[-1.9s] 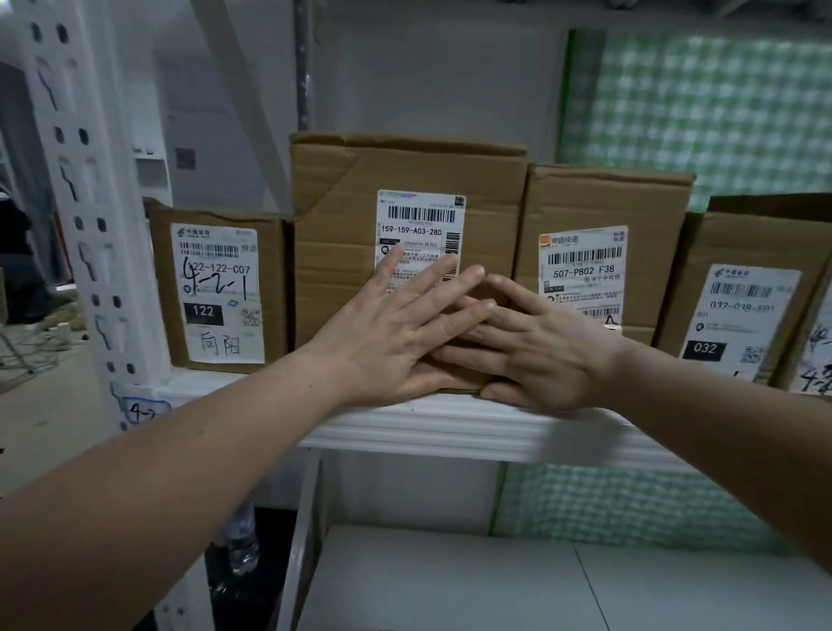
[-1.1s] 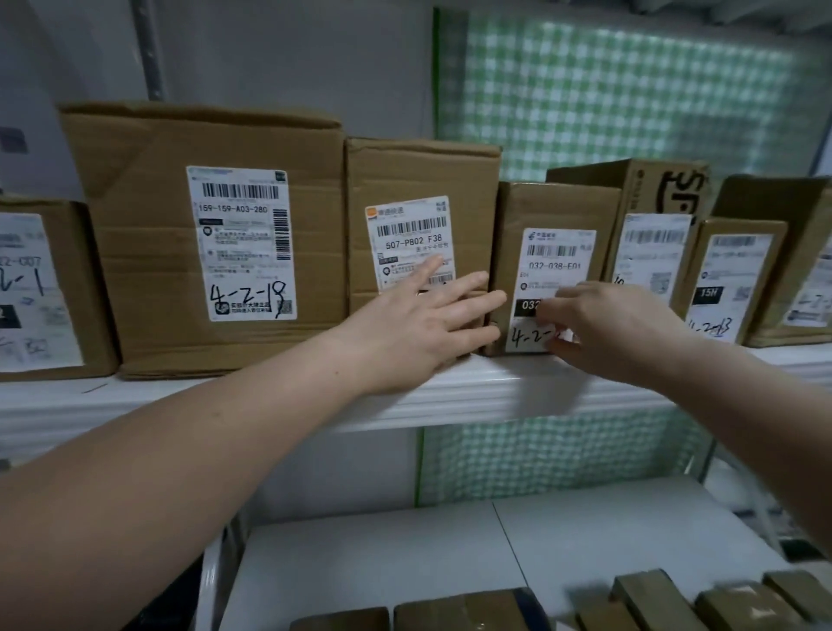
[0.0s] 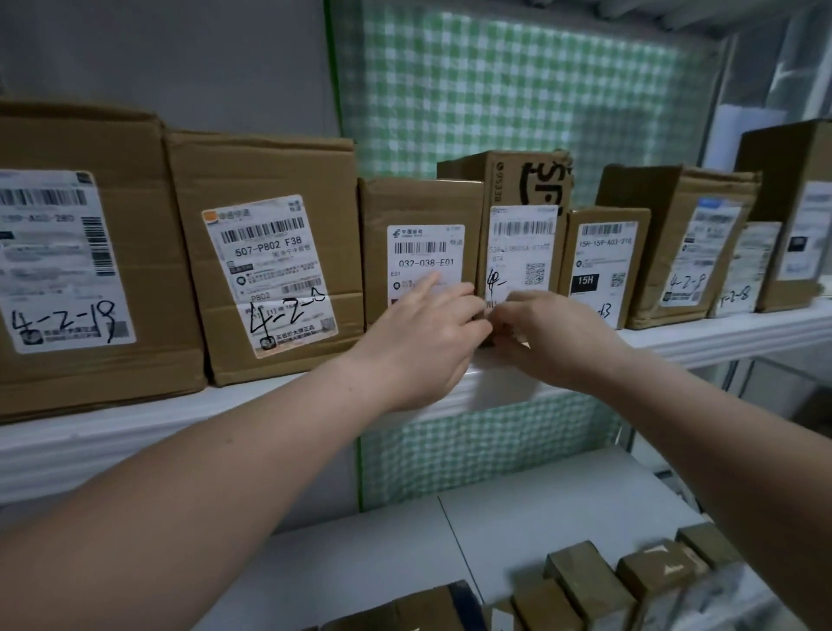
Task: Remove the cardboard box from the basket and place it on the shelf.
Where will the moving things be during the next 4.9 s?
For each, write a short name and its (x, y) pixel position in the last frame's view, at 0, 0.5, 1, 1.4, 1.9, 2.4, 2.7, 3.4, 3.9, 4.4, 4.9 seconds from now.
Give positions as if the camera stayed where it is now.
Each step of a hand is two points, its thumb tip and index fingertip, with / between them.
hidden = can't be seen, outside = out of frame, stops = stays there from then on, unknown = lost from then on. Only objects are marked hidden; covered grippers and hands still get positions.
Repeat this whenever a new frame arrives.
tall brown cardboard box labeled 15H: (796, 215) (796, 215) (796, 215) (796, 215) (796, 215) (794, 212) (797, 210) (799, 265) hidden hidden hidden
left hand: (466, 343)/(470, 334) (615, 327)/(649, 289) (670, 315)/(698, 293) (651, 319)/(661, 299) (740, 314)/(769, 296) (782, 303)/(804, 295) (768, 304)/(783, 296) (803, 444)/(802, 435) (734, 594)/(735, 583) outside/(727, 630) outside/(732, 625)
right hand: (491, 326)/(486, 327) (661, 269)/(682, 229) (726, 196)/(745, 150) (720, 198)/(728, 156) (828, 221)/outside (800, 238)/(797, 234) (801, 242)/(798, 234) outside (805, 579)/(791, 573) (746, 612)/(733, 595) (734, 608)/(721, 595)

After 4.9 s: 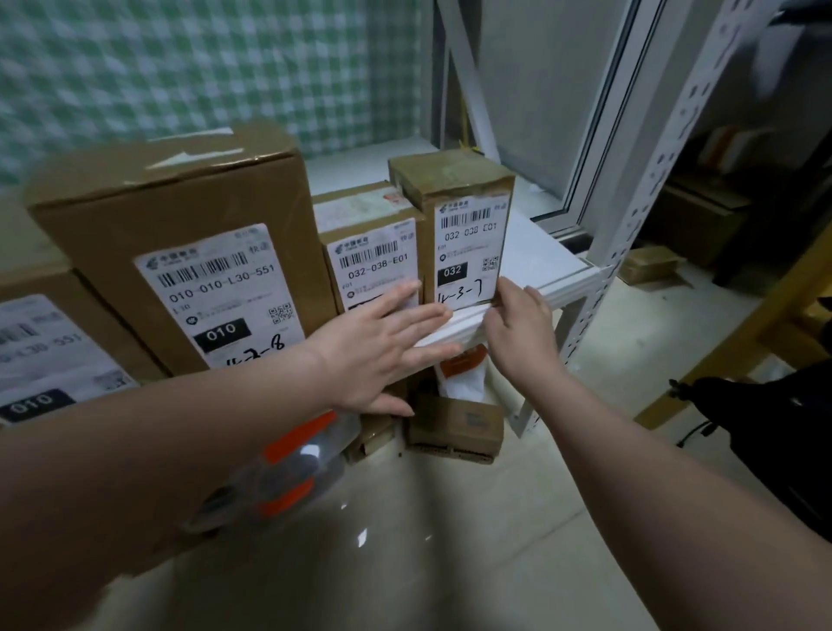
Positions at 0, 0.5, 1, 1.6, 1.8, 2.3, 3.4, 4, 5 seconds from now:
left hand: (424, 403)/(464, 328) (421, 407)/(468, 349) (295, 470)/(329, 402) (179, 498)/(212, 421) (177, 499)/(210, 421) outside outside outside unknown
right hand: (495, 309)/(481, 295) (490, 290)/(477, 289) (394, 361)/(400, 343) (252, 440)/(249, 396) (248, 440)/(250, 399) (69, 514)/(92, 471) outside outside outside

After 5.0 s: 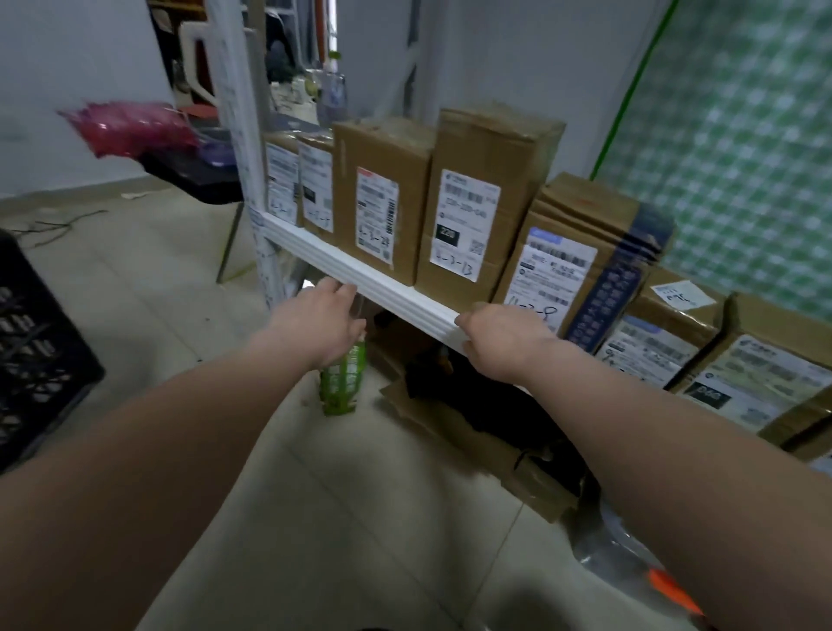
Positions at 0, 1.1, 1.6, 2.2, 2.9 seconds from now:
left hand: (367, 316)/(352, 287) (288, 266)/(280, 249) (288, 249)/(283, 254) (290, 248)/(284, 220) (279, 264)/(278, 267)
right hand: (467, 335)/(464, 329) (336, 264)/(312, 236) (324, 257)/(305, 228) (301, 244)/(289, 218) (308, 256)/(308, 237)

